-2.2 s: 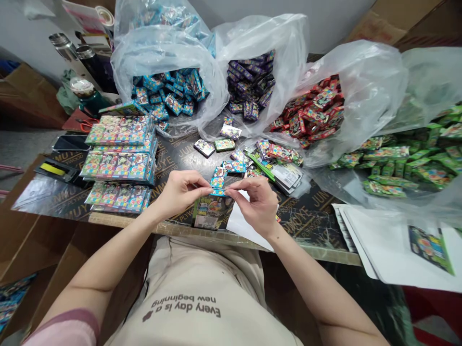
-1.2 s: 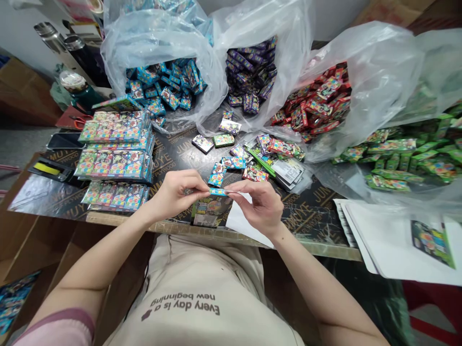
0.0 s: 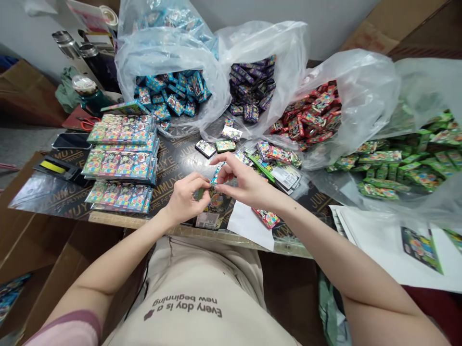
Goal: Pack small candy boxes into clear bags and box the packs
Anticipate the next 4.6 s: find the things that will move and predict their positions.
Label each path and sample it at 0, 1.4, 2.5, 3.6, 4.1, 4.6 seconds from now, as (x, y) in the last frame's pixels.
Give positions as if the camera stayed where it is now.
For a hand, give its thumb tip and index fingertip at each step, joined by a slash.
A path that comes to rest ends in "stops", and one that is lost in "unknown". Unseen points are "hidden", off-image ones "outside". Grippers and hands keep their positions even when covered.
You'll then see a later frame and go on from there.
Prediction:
white sticker sheet: (252, 223) (252, 223) (256, 234) (256, 223) (276, 227) (279, 226)
red candy box: (267, 217) (266, 212) (323, 219) (301, 215) (292, 209) (290, 211)
left hand: (208, 190)/(212, 191) (166, 209)/(170, 203) (269, 215)/(260, 208) (247, 199)/(238, 201) (266, 199)/(264, 197) (249, 200)/(248, 197)
right hand: (216, 186)/(211, 168) (261, 217)/(264, 200) (274, 219)/(267, 217) (298, 219)/(304, 208) (284, 208)/(295, 199) (281, 176)/(277, 175)

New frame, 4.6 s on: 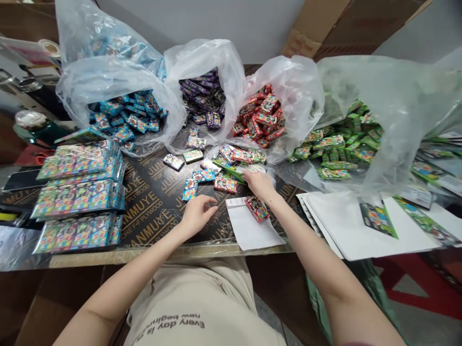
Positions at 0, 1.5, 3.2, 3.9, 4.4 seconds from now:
clear printed candy bag: (242, 173) (179, 227) (197, 224) (192, 227) (181, 220)
left hand: (216, 208)/(216, 204) (180, 215)/(177, 229) (186, 214)/(191, 208) (183, 220)/(188, 221) (162, 207)/(166, 203)
right hand: (246, 176)/(244, 176) (184, 214)/(186, 204) (203, 202)/(202, 196) (206, 214)/(200, 210) (196, 229)/(198, 201)

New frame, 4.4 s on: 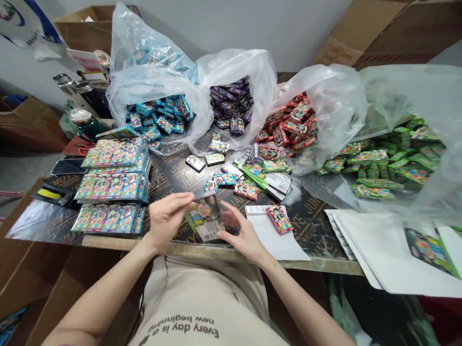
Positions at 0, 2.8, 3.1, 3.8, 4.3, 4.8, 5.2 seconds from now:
clear printed candy bag: (206, 218) (194, 219) (192, 215) (191, 213) (182, 216) (182, 216) (186, 217)
blue candy box: hidden hidden hidden (181, 152) (171, 162) (213, 225) (228, 214)
bunch of blue candy boxes: hidden (172, 106) (166, 121) (162, 129) stops
left hand: (192, 202)/(196, 199) (215, 228)/(215, 199) (212, 225)/(213, 197) (209, 228)/(211, 198) (195, 201)/(196, 190) (213, 218)/(211, 220) (216, 214)/(211, 202)
right hand: (218, 229)/(222, 203) (155, 93)/(159, 82) (161, 119)/(169, 118) (181, 157)/(175, 145) (181, 156)/(175, 154) (232, 213)/(218, 209) (225, 223)/(232, 201)

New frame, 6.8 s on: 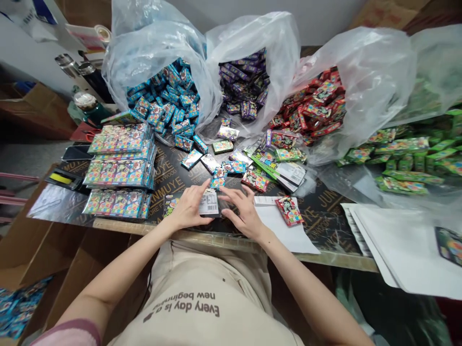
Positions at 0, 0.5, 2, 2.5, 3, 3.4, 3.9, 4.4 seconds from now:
red candy box: (256, 181) (256, 181) (255, 180) (226, 209) (232, 203) (227, 203) hidden hidden
green candy box: (222, 147) (222, 147) (222, 147) (222, 147) (222, 147) (222, 147) (220, 146) (212, 197)
left hand: (210, 216)/(208, 178) (204, 184)/(201, 176) (208, 220)/(209, 183) (221, 198)/(219, 198) (202, 220)/(208, 188) (206, 219)/(205, 180) (209, 225)/(216, 195) (219, 200)/(217, 195)
right hand: (223, 205)/(222, 185) (206, 166)/(208, 157) (239, 196)/(242, 176) (216, 230)/(218, 189) (229, 211)/(228, 188) (223, 225)/(235, 186) (214, 150)/(229, 134) (208, 214)/(197, 183)

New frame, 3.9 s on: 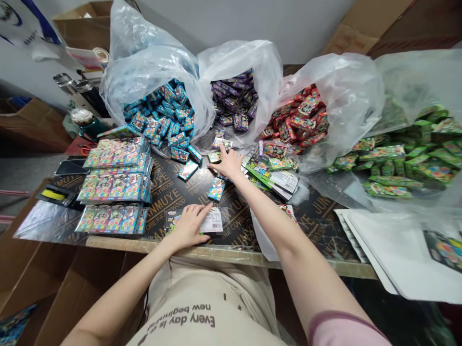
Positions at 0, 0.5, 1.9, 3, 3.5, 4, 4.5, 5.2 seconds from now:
clear printed candy bag: (196, 222) (187, 222) (216, 220) (222, 228) stops
green candy box: (215, 157) (208, 208) hidden hidden hidden hidden hidden hidden
left hand: (208, 237)/(213, 205) (217, 212)/(215, 206) (201, 192)/(210, 198) (217, 205)/(216, 207) (222, 206)/(227, 211) stops
right hand: (210, 160)/(223, 145) (206, 226)/(194, 195) (220, 184)/(231, 176) (235, 204)/(232, 204) (268, 200)/(264, 197) (257, 208)/(255, 206) (259, 209)/(255, 209) (257, 208)/(257, 211)

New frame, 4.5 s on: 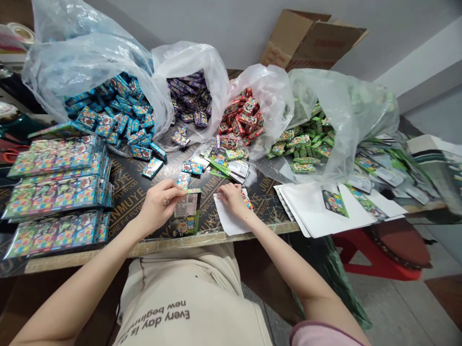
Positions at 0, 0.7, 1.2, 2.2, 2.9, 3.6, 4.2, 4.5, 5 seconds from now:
clear printed candy bag: (186, 212) (186, 212) (186, 213) (185, 213) (187, 212) (185, 213) (168, 206) (154, 203) (154, 203)
left hand: (183, 194)/(188, 197) (182, 195)/(189, 198) (182, 195)/(188, 197) (183, 195)/(188, 197) (182, 196)/(183, 200) (182, 198)/(178, 202) (152, 191)/(154, 183) (202, 204)/(202, 198) (215, 199)/(215, 203)
right hand: (220, 195)/(218, 195) (219, 195)/(219, 196) (219, 195)/(219, 197) (225, 195)/(224, 198) (221, 189)/(225, 191) (180, 195)/(185, 193) (213, 190)/(211, 186) (220, 201)/(220, 201) (219, 196)/(217, 201)

